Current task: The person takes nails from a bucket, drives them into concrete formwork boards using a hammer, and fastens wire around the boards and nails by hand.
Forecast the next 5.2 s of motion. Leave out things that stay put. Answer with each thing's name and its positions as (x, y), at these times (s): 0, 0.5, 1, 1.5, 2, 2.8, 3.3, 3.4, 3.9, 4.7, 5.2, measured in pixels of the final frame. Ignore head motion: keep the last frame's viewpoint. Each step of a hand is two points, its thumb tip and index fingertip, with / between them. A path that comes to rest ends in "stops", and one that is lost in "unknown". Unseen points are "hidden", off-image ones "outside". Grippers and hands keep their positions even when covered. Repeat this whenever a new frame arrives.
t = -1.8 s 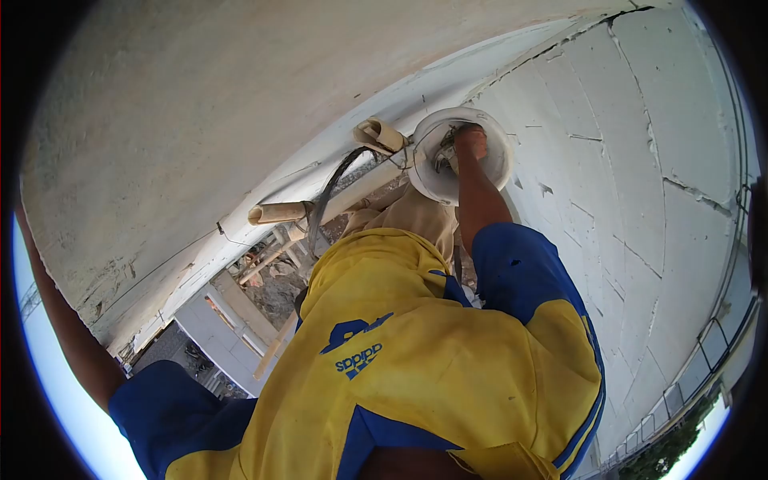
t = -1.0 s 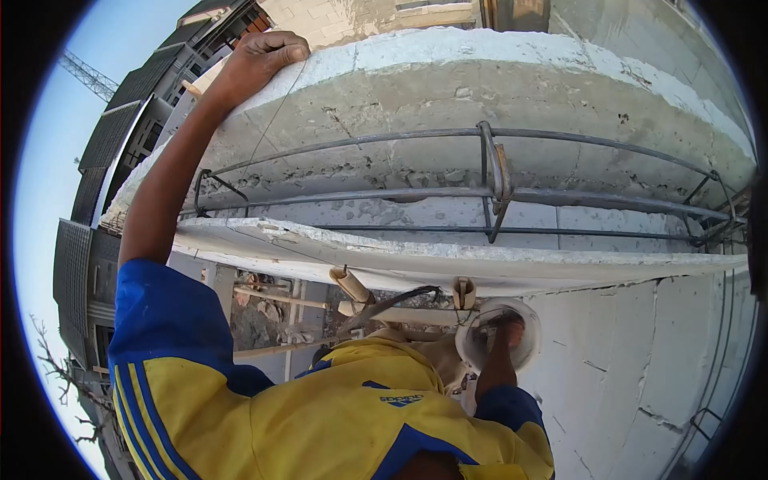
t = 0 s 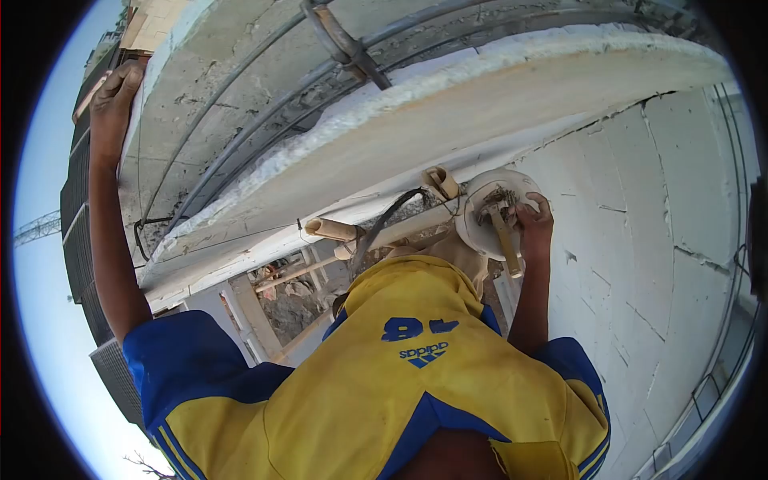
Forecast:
claw hammer with wooden handle: (503, 236) (503, 236) (503, 236) (503, 236) (503, 236) (503, 236) (503, 236) (503, 236) (503, 236) (496, 222) (537, 347)
thin tie wire: (150, 246) (165, 239) (215, 239) (200, 239) (183, 239) (223, 189) (205, 206) (202, 207) (174, 242) (189, 227) (200, 210)
steel nail: hidden hidden hidden hidden hidden (73, 142) (125, 81) (132, 83) hidden hidden hidden
left hand: (137, 68)/(145, 60) (136, 65)/(146, 66) (137, 70)/(131, 82) (129, 73)/(136, 70) (141, 62)/(147, 73) (112, 73)/(130, 72) (128, 92)/(138, 83) (129, 94)/(138, 80) (143, 80)/(154, 70) (134, 84)/(148, 74) (132, 93)/(146, 78)
right hand: (518, 202)/(525, 192) (535, 232)/(532, 228) (509, 202)/(512, 202) (493, 185)/(499, 180) (489, 182)/(498, 182) (51, 151)/(79, 124) (117, 85)/(125, 72) (110, 84)/(118, 68) (132, 71)/(141, 59) (499, 233)/(507, 217) (541, 366)/(530, 320)

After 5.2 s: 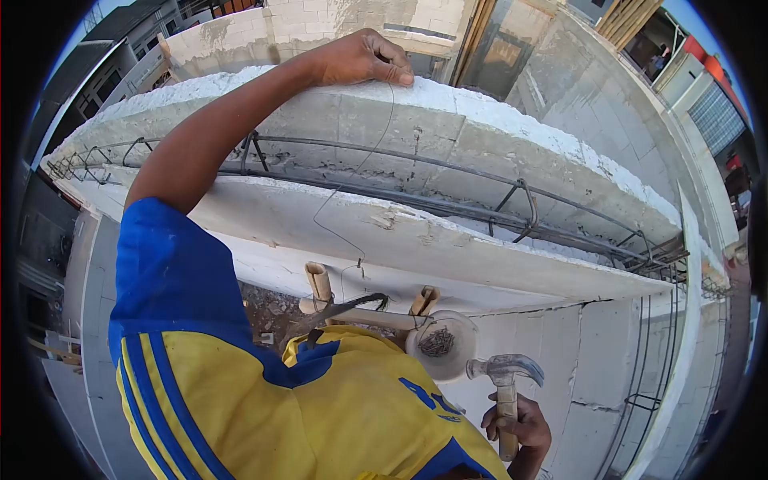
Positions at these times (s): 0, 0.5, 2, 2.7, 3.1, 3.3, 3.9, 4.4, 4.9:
claw hammer with wooden handle: (506, 402) (519, 77) (503, 61) (494, 68) (490, 101) (523, 68) (543, 86) (507, 109) (492, 120)
thin tie wire: (334, 192) (343, 186) (362, 192) (369, 193) (367, 191) (367, 193) (364, 191) (359, 189) (352, 189)
right hand: (499, 422)/(493, 395) (507, 74)/(509, 18) (486, 45)/outside (488, 52)/outside (471, 91)/(467, 44) (492, 53)/(504, 0) (511, 80)/(507, 46) (506, 103)/(492, 67) (496, 88)/(497, 42)

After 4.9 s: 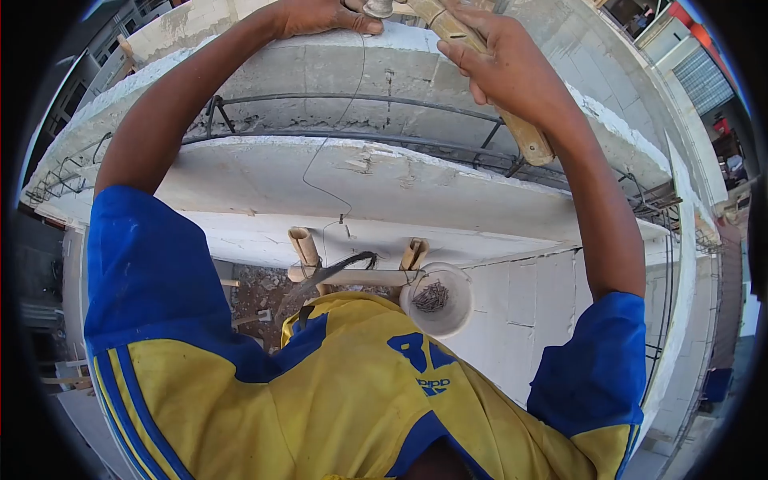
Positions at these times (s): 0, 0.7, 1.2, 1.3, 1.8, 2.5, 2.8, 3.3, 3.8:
claw hammer with wooden handle: (468, 48) (650, 174) (639, 173) (638, 168) (638, 152) (642, 173) stops
thin tie wire: (325, 140) (316, 129) (286, 62) (278, 78) (338, 124) (332, 133) (325, 134) (320, 138) (327, 138)
left hand: (380, 31)/(371, 27) outside outside outside (388, 2)/(358, 3) (355, 28)/(353, 27) (387, 53)/(367, 37) (335, 50)/(325, 44) (352, 5)/(342, 10)
right hand: (469, 17)/outside (650, 186)/(656, 152) (633, 170)/(646, 161) (630, 162)/(646, 160) (632, 138)/(647, 118) (424, 21)/outside (432, 22)/outside (462, 11)/outside (463, 7)/outside

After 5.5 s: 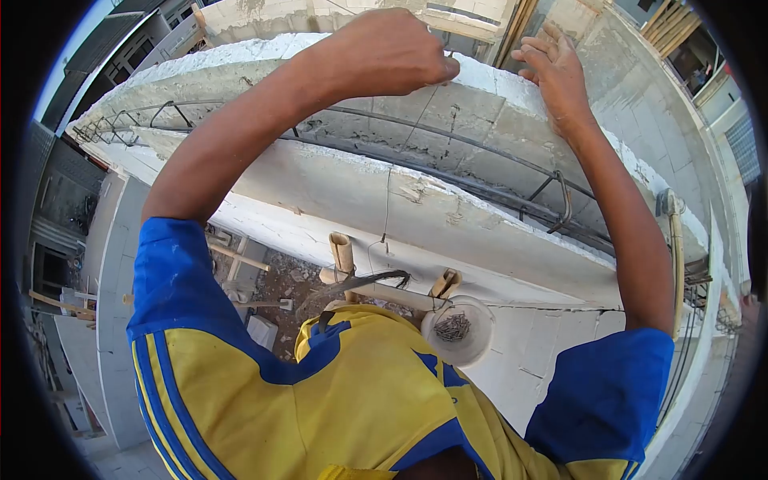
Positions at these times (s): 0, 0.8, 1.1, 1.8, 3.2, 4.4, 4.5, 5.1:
thin tie wire: hidden hidden hidden hidden hidden (381, 270) (384, 264) (351, 280)
left hand: (437, 63)/(431, 56) (419, 37)/(414, 27) unknown
right hand: (524, 43)/(543, 25) (484, 101)/(436, 86) unknown

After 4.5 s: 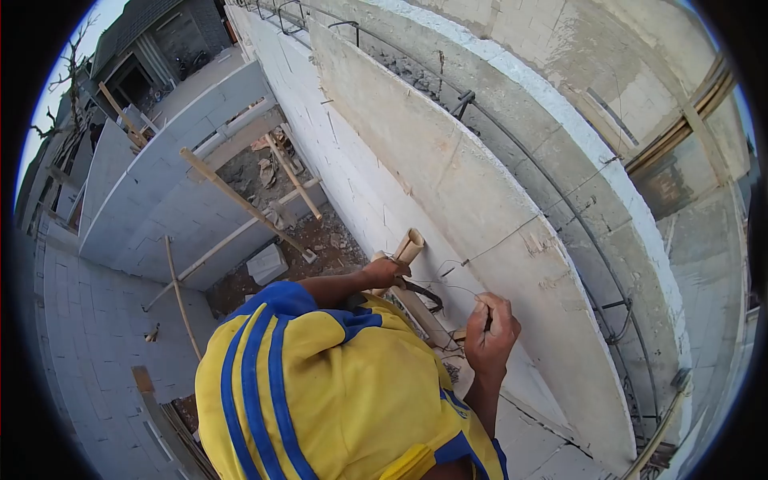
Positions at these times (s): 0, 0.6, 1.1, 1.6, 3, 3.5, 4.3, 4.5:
claw hammer with wooden handle: (662, 426) (662, 426) (662, 426) (662, 426) (662, 426) (662, 426) (673, 406) (681, 406)
thin tie wire: (444, 283) (429, 278) (330, 192) (340, 120) (355, 141) (340, 222) (410, 147) (403, 139)
left hand: (404, 282)/(403, 276) (336, 217)/(332, 216) (298, 149)/(296, 141) (318, 88)/(319, 88) (334, 103)/(339, 109) (335, 104)/(338, 110) (355, 20)/(378, 10) (368, 20)/(388, 15)
right hand: (472, 303)/(473, 294) (532, 352)/(535, 338) (361, 256)/(357, 232) (359, 159)/(358, 142) (380, 186)/(382, 189) (390, 331)/(389, 306) (663, 415)/(676, 416) (670, 417)/(685, 415)

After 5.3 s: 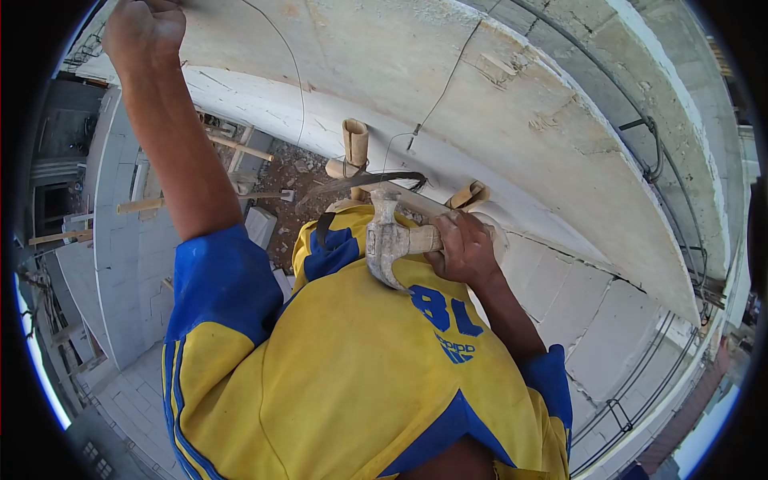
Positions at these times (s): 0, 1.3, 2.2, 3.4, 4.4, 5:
claw hammer with wooden handle: (418, 240) (500, 273) (641, 11) (242, 118) (200, 94) (186, 123)
thin tie wire: (288, 50) (196, 71) (229, 90) (149, 44) (154, 36) (158, 39)
right hand: (431, 238)/(438, 209) (486, 275)/(498, 239) outside (239, 131)/(231, 106) (192, 113)/(179, 95) (185, 121)/(172, 106)

